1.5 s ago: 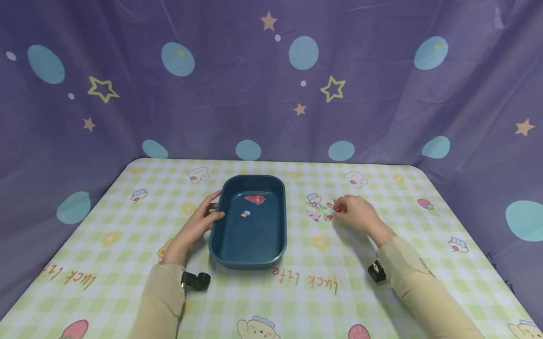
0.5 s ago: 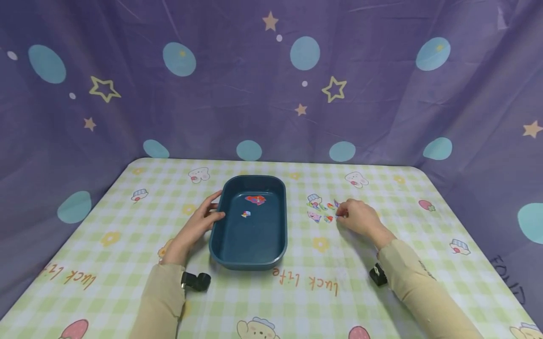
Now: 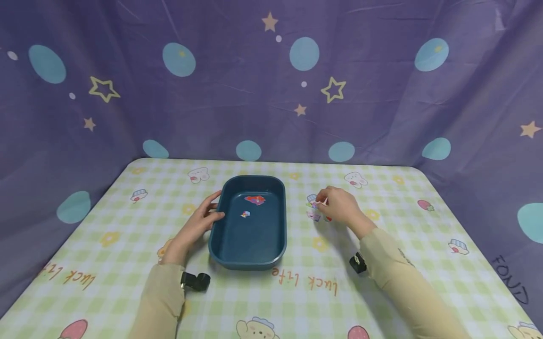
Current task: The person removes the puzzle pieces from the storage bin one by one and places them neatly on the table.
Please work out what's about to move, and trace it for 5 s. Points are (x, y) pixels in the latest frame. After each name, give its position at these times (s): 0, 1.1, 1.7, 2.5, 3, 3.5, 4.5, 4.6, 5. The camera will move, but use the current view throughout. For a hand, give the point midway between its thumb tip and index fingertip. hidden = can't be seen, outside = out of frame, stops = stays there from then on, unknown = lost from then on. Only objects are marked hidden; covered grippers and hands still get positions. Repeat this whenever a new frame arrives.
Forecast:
small white, blue and red puzzle piece: (245, 214) (245, 214) (244, 214) hidden hidden (254, 210) (297, 196) (302, 196) (321, 200)
right hand: (311, 203) (244, 207) (235, 218) (241, 219) (238, 218) (248, 212) (288, 197) (293, 198) (312, 202)

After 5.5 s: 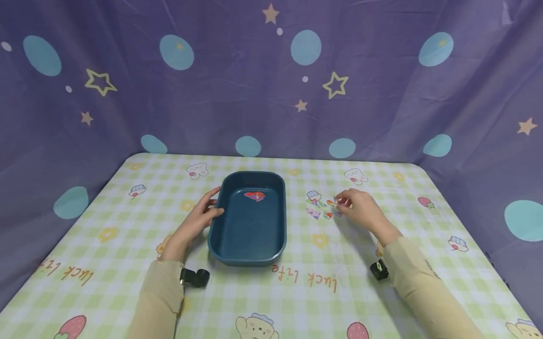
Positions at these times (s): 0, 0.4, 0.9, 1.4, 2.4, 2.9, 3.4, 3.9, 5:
small white, blue and red puzzle piece: (338, 202) (348, 208) (348, 213) (348, 215) hidden hidden (350, 217) stops
right hand: (330, 203) (341, 207) (342, 213) (342, 214) (305, 189) (269, 189) (252, 192) (246, 195) (251, 203)

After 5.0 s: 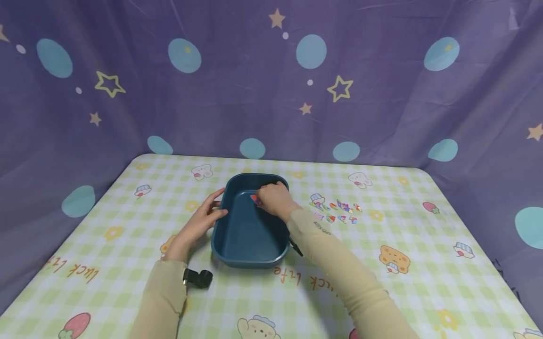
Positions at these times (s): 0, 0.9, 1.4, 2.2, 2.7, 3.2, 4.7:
large red puzzle piece: (256, 199) (256, 198) (263, 195) (288, 188) (313, 192) (334, 198) (369, 221)
right hand: (255, 205) (253, 200) (259, 198) (283, 191) (307, 195) (328, 201) (360, 224)

